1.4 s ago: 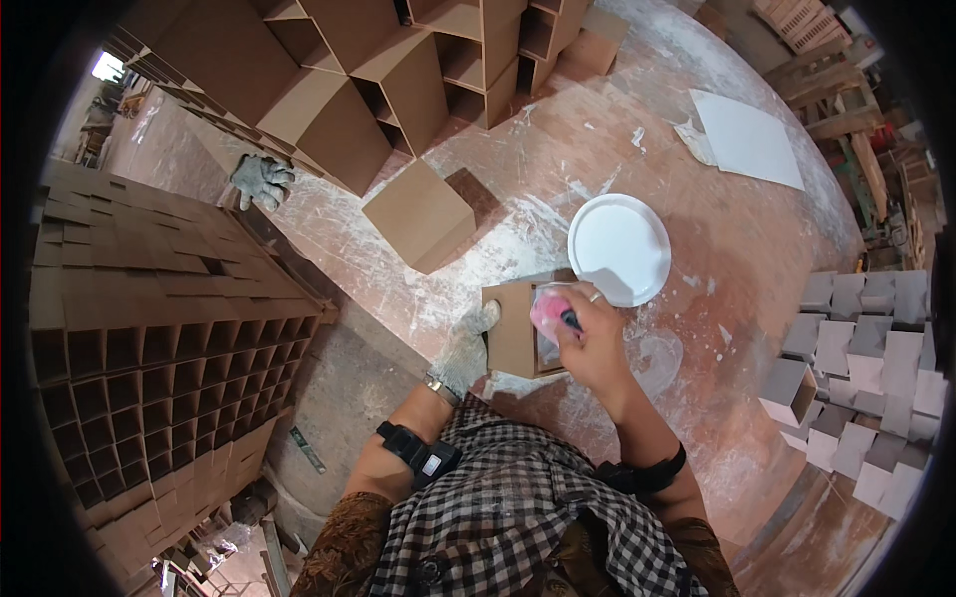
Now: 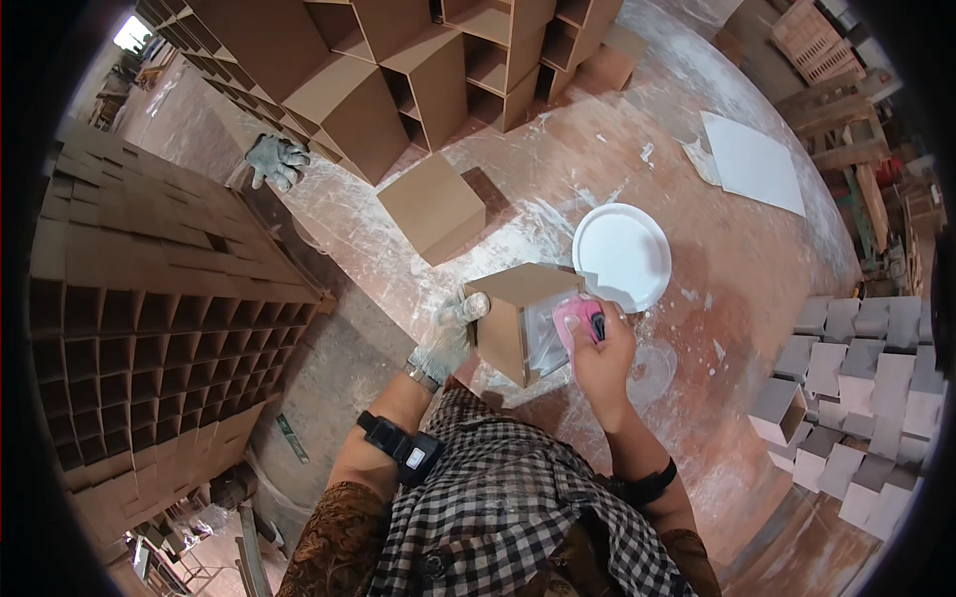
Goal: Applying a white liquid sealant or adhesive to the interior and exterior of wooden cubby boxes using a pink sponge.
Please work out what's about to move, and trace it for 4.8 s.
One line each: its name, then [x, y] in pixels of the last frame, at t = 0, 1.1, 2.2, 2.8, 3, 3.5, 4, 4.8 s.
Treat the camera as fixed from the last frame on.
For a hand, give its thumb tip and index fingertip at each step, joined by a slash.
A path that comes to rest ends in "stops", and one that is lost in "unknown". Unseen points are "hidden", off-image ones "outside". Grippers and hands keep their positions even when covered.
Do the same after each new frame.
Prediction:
brown wooden cubby box with white-coated interior: [523, 319] [527, 311] [534, 306] [542, 307] [545, 298] [540, 290] [519, 307] [526, 307]
pink sponge bunched with a dark-handled tool: [580, 319] [551, 307] [579, 344] [552, 357] [587, 337] [598, 323] [553, 367] [549, 366]
left hand: [484, 299]/[491, 290] [502, 268]/[517, 270] [492, 346]/[494, 332] [505, 269]/[515, 266] [509, 255]/[524, 255] [490, 318]/[501, 305] [469, 280]/[478, 277] [472, 275]/[481, 272]
right hand: [576, 332]/[581, 304] [567, 326]/[555, 292] [590, 355]/[583, 324] [562, 368]/[539, 349] [585, 358]/[563, 346] [601, 340]/[581, 320] [554, 379]/[541, 359] [556, 364]/[560, 351]

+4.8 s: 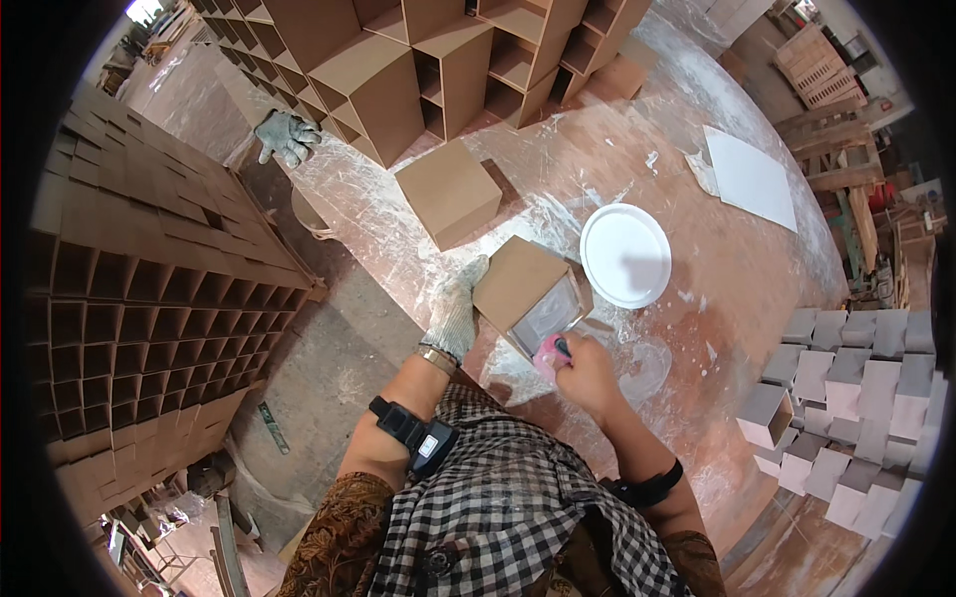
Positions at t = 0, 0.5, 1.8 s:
pink sponge bunched with a dark-handled tool: [553, 355] [577, 311] [534, 343]
right hand: [559, 353]/[564, 341] [590, 321]/[587, 303] [541, 339]/[534, 315]

